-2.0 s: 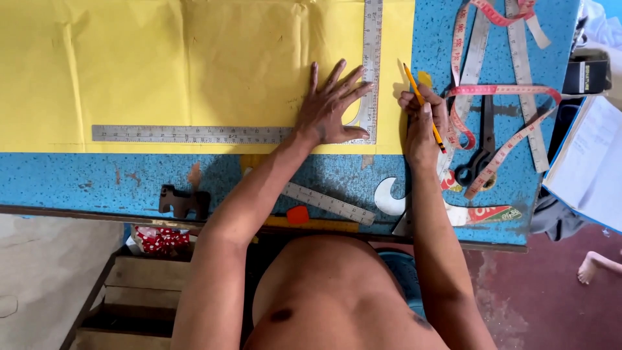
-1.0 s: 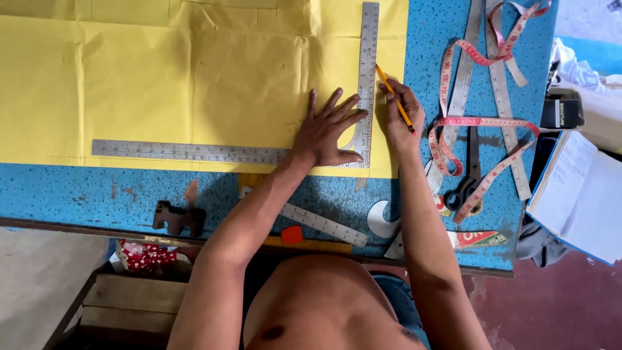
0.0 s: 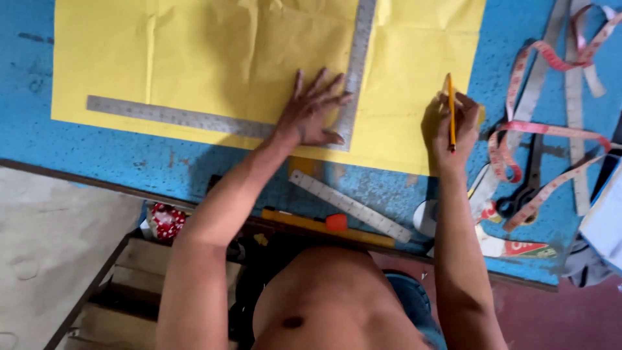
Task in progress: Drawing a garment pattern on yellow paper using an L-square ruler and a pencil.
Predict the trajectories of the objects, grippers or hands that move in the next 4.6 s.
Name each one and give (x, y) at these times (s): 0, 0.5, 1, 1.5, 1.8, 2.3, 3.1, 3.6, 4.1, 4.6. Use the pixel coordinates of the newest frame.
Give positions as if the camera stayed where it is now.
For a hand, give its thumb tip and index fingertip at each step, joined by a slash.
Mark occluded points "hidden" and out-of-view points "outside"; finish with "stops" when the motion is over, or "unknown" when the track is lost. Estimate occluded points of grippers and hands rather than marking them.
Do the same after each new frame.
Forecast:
metal L-square ruler: (225, 124) (195, 125) (197, 127) (194, 126) (193, 126) (190, 125) (199, 119) (200, 124) stops
orange pencil: (452, 113) (346, 89) (346, 87) (346, 87) (344, 78) (327, 164) (354, 190) (344, 190) (360, 191) (391, 192)
left hand: (342, 144)/(353, 96) (316, 138)/(324, 90) (320, 145)/(329, 96) (320, 146)/(328, 97) (319, 145)/(329, 98) (318, 145)/(329, 94) (322, 141)/(332, 87) (321, 146)/(332, 91) (327, 121)/(332, 78) (328, 97)/(330, 53)
right hand: (450, 105)/(457, 94) (338, 88)/(343, 72) (341, 85)/(342, 70) (343, 87)/(341, 72) (339, 78)/(341, 61) (328, 163)/(322, 142) (348, 189)/(349, 172) (337, 190)/(342, 171) (353, 190)/(358, 172) (397, 190)/(389, 181)

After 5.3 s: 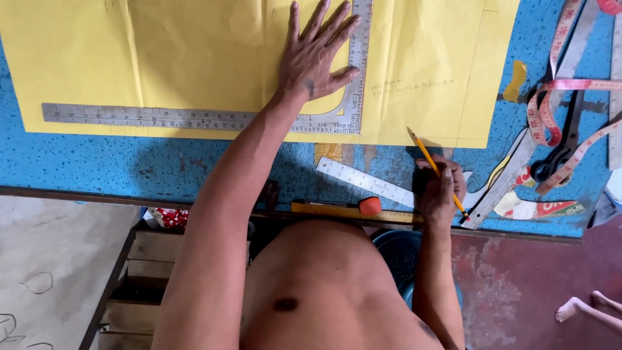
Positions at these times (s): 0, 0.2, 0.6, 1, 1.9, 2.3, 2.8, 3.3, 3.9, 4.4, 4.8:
left hand: (362, 69)/(357, 15) (362, 70)/(357, 16) (360, 71)/(356, 16) (360, 71)/(356, 17) (361, 70)/(357, 17) (361, 70)/(357, 17) (361, 70)/(356, 17) (360, 71)/(356, 18) (359, 70)/(355, 19) (361, 70)/(350, 26) (361, 69)/(356, 19)

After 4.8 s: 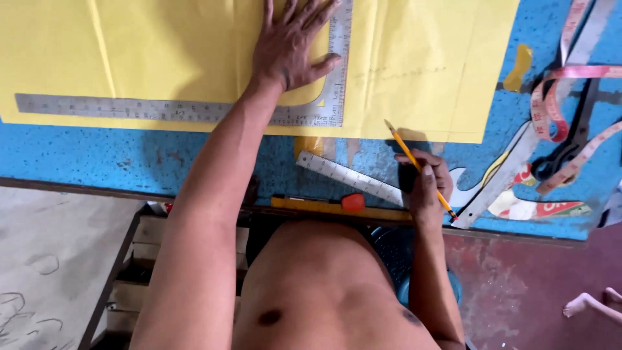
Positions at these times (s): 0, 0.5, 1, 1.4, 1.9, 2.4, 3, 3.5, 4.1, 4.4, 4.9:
metal L-square ruler: (191, 112) (187, 113) (180, 114) (183, 115) (186, 114) (187, 114) (187, 115) (185, 114) (175, 113) stops
orange pencil: (421, 169) (421, 171) (419, 172) (422, 139) (421, 133) (416, 132) (405, 133) (434, 124) (441, 127) stops
right hand: (426, 167)/(414, 155) (424, 165)/(412, 153) (421, 166)/(410, 152) (416, 133)/(417, 116) (415, 127)/(419, 108) (408, 127)/(411, 109) (396, 128)/(397, 110) (429, 120)/(433, 99) (438, 120)/(439, 99) stops

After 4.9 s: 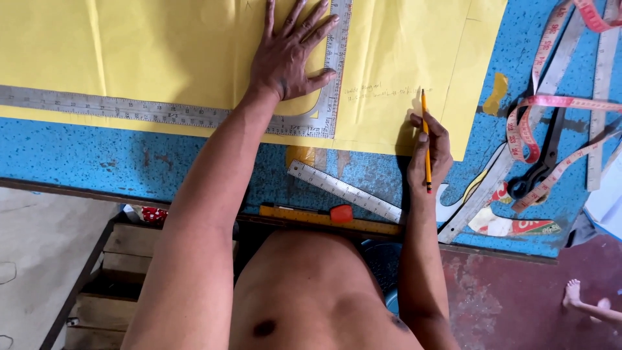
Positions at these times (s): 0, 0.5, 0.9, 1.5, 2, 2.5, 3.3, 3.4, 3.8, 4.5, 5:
orange pencil: (427, 140) (426, 140) (425, 140) (425, 141) (425, 140) (414, 86) (374, 3) (372, 5) (369, 29) outside outside
right hand: (424, 134)/(426, 114) (423, 133)/(425, 115) (423, 133)/(425, 114) (422, 135)/(425, 115) (422, 134)/(425, 115) (411, 67)/(411, 55) outside outside (365, 14)/(364, 34) outside outside

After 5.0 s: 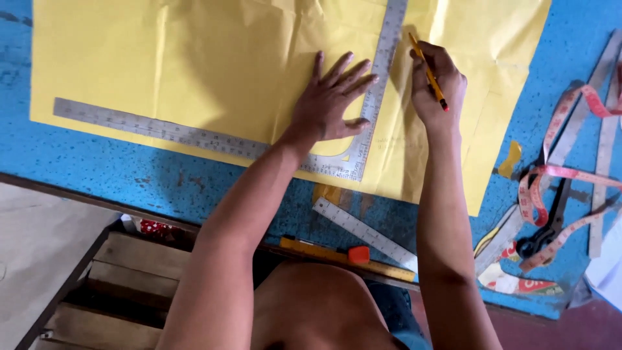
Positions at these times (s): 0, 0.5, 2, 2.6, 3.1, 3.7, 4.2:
orange pencil: (429, 72) (434, 47) (426, 53) (425, 52) (424, 52) (435, 40) (437, 44)
right hand: (421, 60)/(420, 45) (428, 35)/(425, 21) (420, 39)/(418, 22) (420, 40)/(416, 23) (419, 37)/(413, 25) (434, 27)/(426, 32) (429, 31)/(420, 23)

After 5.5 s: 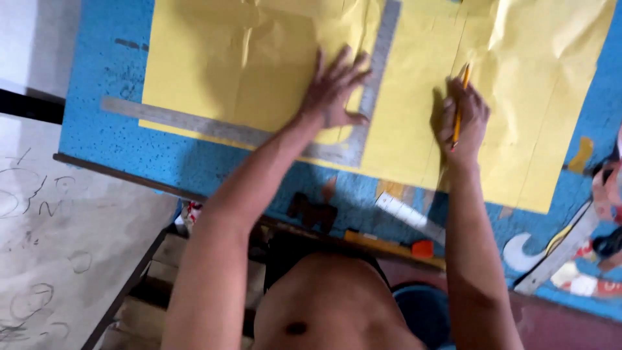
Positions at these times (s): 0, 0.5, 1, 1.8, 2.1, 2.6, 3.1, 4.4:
metal L-square ruler: (238, 134) (198, 125) (200, 128) (208, 129) (210, 130) (211, 129) (215, 128) (208, 126)
orange pencil: (461, 105) (364, 99) (365, 102) (367, 98) (367, 98) (368, 69) (359, 107) (462, 198)
left hand: (364, 124)/(371, 72) (337, 111)/(338, 57) (337, 124)/(343, 64) (346, 127)/(351, 69) (346, 126)/(352, 69) (344, 123)/(350, 71) (344, 123)/(352, 66) (343, 118)/(352, 64)
right hand: (448, 95)/(447, 81) (355, 90)/(364, 75) (361, 94)/(362, 78) (363, 92)/(363, 73) (363, 93)/(363, 74) (364, 62)/(370, 39) (355, 101)/(359, 79) (465, 179)/(469, 167)

